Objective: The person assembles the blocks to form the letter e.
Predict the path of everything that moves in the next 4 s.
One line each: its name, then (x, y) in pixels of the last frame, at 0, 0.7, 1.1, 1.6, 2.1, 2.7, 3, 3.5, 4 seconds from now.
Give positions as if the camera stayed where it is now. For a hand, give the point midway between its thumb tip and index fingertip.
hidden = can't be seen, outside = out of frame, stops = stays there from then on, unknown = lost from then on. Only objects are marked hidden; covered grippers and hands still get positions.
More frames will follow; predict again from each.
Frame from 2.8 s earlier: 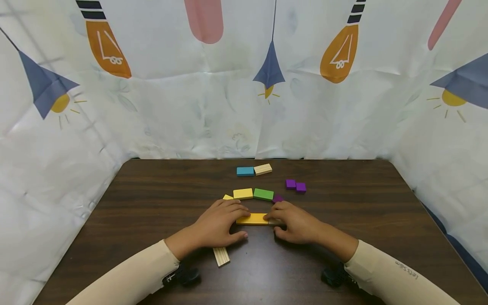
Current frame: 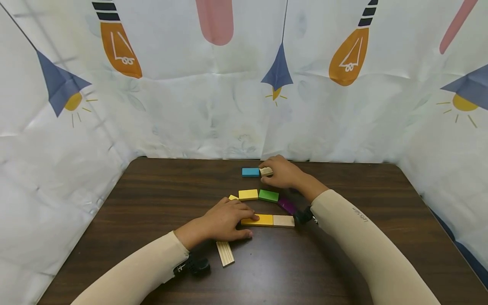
blue rectangular block: (251, 172) (251, 172) (250, 171) (253, 170) (264, 175) (277, 192) (275, 203) (271, 217) (268, 228)
right hand: (253, 174) (244, 174) (244, 174) (248, 171) (259, 177) (271, 196) (271, 208) (267, 221) (263, 233)

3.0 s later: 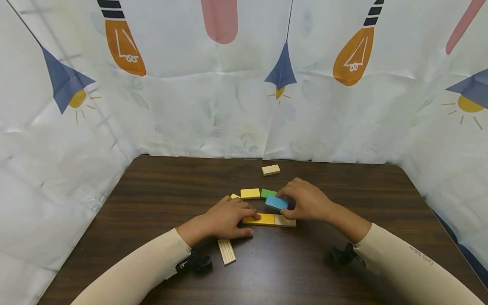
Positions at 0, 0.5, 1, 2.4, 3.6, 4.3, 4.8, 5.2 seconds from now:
blue rectangular block: (277, 202) (274, 216) (270, 228) (252, 261) (246, 270) stops
right hand: (273, 207) (269, 220) (265, 233) (248, 267) (241, 278) (251, 248) (263, 214) (267, 195)

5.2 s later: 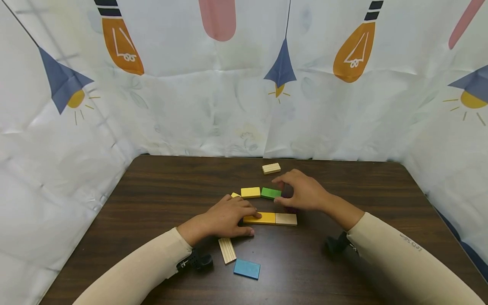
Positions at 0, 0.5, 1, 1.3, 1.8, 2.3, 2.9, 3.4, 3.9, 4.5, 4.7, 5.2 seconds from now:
plain wooden block: (271, 169) (271, 169) (271, 169) (271, 169) (271, 169) (271, 169) (273, 170) (278, 177) (282, 187) (281, 202) (281, 207) (279, 223)
right hand: (267, 194) (268, 178) (268, 173) (266, 172) (263, 171) (263, 172) (267, 173) (272, 180) (276, 191) (275, 206) (275, 212) (274, 228)

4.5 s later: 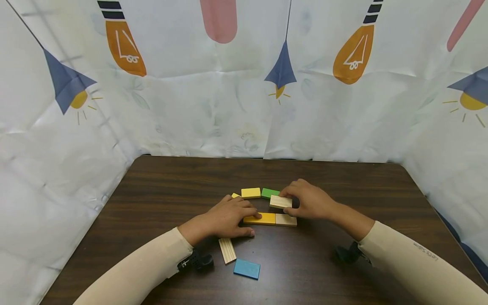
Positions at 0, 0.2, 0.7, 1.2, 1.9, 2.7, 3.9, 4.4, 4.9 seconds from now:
plain wooden block: (281, 202) (281, 207) (279, 223) (279, 237) (277, 255) (273, 267) stops
right hand: (275, 206) (275, 212) (274, 228) (273, 240) (271, 260) (267, 273) (267, 277) (267, 268) (276, 227)

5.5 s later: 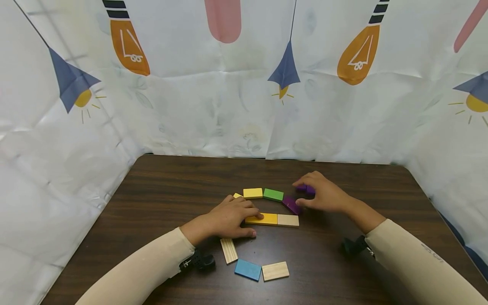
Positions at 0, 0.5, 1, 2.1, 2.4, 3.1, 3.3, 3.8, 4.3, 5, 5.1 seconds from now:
small purple square block: (300, 186) (300, 186) (301, 185) (304, 194) (304, 201) (304, 217) (303, 222) (301, 233) (296, 245) (295, 257) (295, 258)
right hand: (289, 197) (292, 188) (294, 188) (297, 197) (297, 205) (296, 221) (296, 226) (292, 237) (288, 250) (286, 262) (286, 264)

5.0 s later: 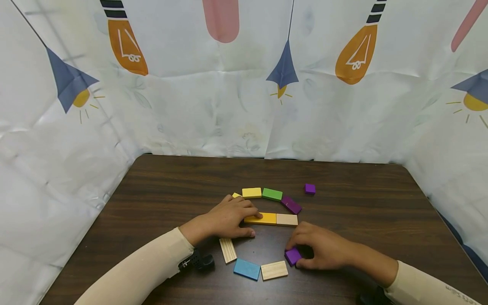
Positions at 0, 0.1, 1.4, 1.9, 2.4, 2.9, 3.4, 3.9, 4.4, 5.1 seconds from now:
small purple square block: (310, 188) (310, 188) (310, 188) (310, 188) (310, 188) (310, 188) (311, 188) (312, 196) (312, 210) (308, 227)
right hand: (285, 262) (285, 263) (288, 243) (299, 210) (305, 195) (304, 190) (304, 191) (305, 200) (304, 212) (300, 231)

